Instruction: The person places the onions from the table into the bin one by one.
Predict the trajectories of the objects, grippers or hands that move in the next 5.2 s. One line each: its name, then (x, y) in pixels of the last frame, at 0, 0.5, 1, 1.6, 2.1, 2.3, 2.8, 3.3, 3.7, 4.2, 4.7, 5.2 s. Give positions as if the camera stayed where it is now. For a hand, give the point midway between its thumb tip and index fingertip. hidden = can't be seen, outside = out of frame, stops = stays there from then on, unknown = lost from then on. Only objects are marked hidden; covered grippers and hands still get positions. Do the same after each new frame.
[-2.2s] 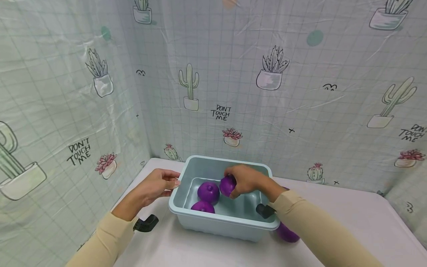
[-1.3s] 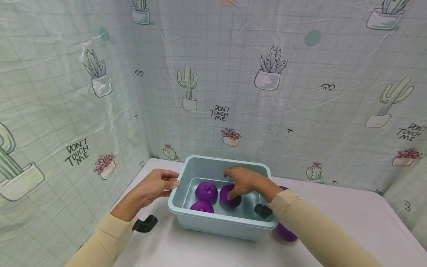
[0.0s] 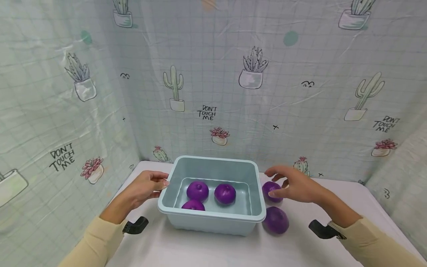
purple onion: (275, 220) (275, 220) (275, 219) (279, 221) (284, 219) (284, 218) (279, 211) (261, 201) (247, 196) (234, 194) (225, 191) (219, 187)
right hand: (266, 186) (275, 212) (272, 220) (278, 223) (282, 221) (283, 219) (278, 212) (261, 203) (246, 199) (233, 196) (223, 193) (217, 188)

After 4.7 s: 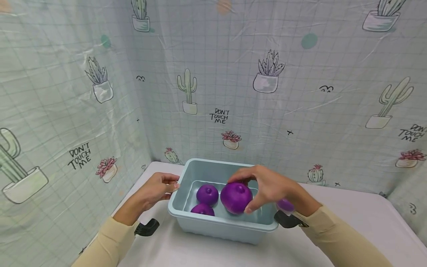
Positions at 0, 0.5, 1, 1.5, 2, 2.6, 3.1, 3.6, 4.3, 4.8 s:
purple onion: (236, 197) (231, 193) (228, 193) (232, 197) (232, 202) (229, 207) (228, 216) stops
right hand: (234, 199) (228, 194) (224, 194) (227, 197) (228, 202) (224, 207) (228, 193) (268, 178) (287, 197) (286, 201)

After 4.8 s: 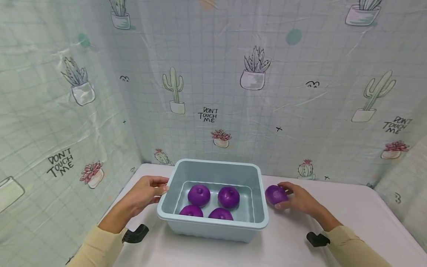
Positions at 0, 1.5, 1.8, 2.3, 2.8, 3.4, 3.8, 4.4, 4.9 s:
purple onion: (276, 196) (282, 193) (282, 192) (282, 190) (280, 189) (276, 186) (271, 185) (260, 181) (253, 181)
right hand: (276, 198) (280, 192) (281, 192) (283, 189) (282, 187) (279, 184) (274, 181) (264, 179) (256, 179)

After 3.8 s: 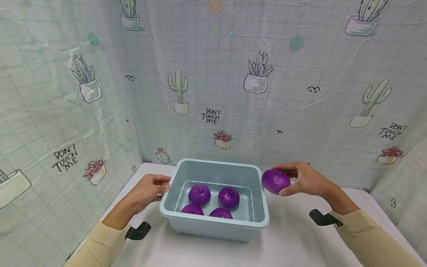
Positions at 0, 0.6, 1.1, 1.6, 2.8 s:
purple onion: (276, 182) (266, 178) (258, 179) (253, 180) (244, 193)
right hand: (275, 182) (265, 179) (257, 179) (252, 181) (241, 195)

